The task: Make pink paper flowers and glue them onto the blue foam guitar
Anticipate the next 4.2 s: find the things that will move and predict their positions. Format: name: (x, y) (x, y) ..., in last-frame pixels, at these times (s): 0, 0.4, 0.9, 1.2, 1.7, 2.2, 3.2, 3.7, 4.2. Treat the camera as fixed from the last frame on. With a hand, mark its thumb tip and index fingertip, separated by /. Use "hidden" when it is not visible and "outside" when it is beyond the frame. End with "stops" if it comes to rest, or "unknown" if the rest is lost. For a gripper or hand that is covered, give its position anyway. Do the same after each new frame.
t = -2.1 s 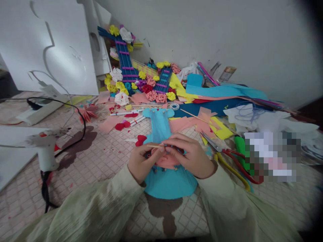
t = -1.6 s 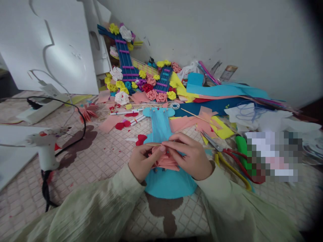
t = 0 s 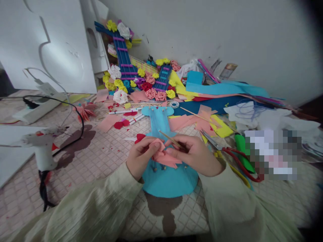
left hand: (160, 143)/(163, 146) (160, 145)/(164, 147) (163, 147)/(165, 144) (165, 148)/(162, 148) (164, 146)/(161, 147) (166, 150)/(163, 150) (163, 150)/(161, 141) (169, 151)/(164, 152) (166, 151)/(163, 148)
right hand: (167, 150)/(166, 148) (168, 155)/(168, 156) (166, 150)/(168, 154) (167, 153)/(168, 156) (166, 150)/(167, 154) (171, 146)/(171, 156) (167, 150)/(174, 155) (169, 146)/(173, 151) (167, 147)/(170, 151)

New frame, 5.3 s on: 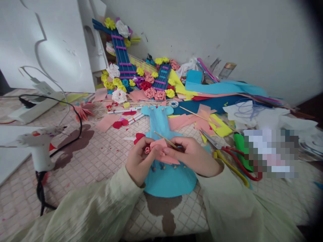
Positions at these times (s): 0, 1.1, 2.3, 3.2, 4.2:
thin wooden stick: (166, 139) (168, 140) (159, 142) (155, 143) (155, 142)
left hand: (159, 146)/(158, 149) (158, 144)/(162, 154) (161, 147)/(166, 148) (162, 148)/(167, 148) (160, 146)/(163, 151)
right hand: (164, 149)/(169, 155) (167, 150)/(173, 156) (168, 146)/(167, 146) (170, 146)/(159, 144) (168, 147)/(158, 145)

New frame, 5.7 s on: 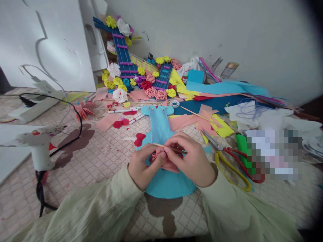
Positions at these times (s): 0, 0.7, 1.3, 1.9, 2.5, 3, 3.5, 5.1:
pink paper flower: (164, 159) (164, 160) (165, 156) (164, 156) (164, 156) (166, 157) (164, 152) (162, 158)
left hand: (165, 154)/(166, 158) (160, 148)/(165, 154) (165, 152)/(166, 151) (164, 154)/(167, 151) (160, 147)/(164, 149) (160, 148)/(164, 149) (162, 150)/(163, 146) unknown

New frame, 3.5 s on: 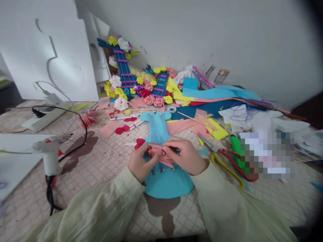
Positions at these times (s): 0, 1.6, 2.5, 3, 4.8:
white hot glue gun: (49, 152) hidden (140, 191) (140, 191) (50, 145)
right hand: (165, 147)/(162, 152) (163, 151)/(161, 157) (163, 151)/(160, 159) (162, 151)/(160, 159) (165, 149)/(163, 157)

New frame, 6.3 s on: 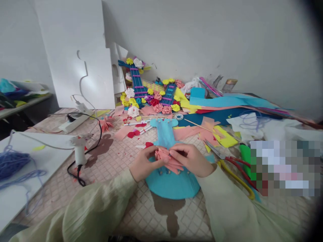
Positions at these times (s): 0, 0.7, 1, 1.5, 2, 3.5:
pink paper flower: (167, 159) (164, 159) (163, 159) (162, 159) (161, 158) (155, 150)
left hand: (168, 160)/(168, 152) (164, 161)/(165, 155) (163, 159)/(164, 156) (162, 158)/(164, 155) (162, 159)/(165, 155) (151, 148)/(154, 145)
right hand: (171, 152)/(168, 157) (168, 153)/(165, 155) (168, 154)/(164, 155) (167, 154)/(164, 155) (165, 158)/(169, 157) (172, 152)/(168, 152)

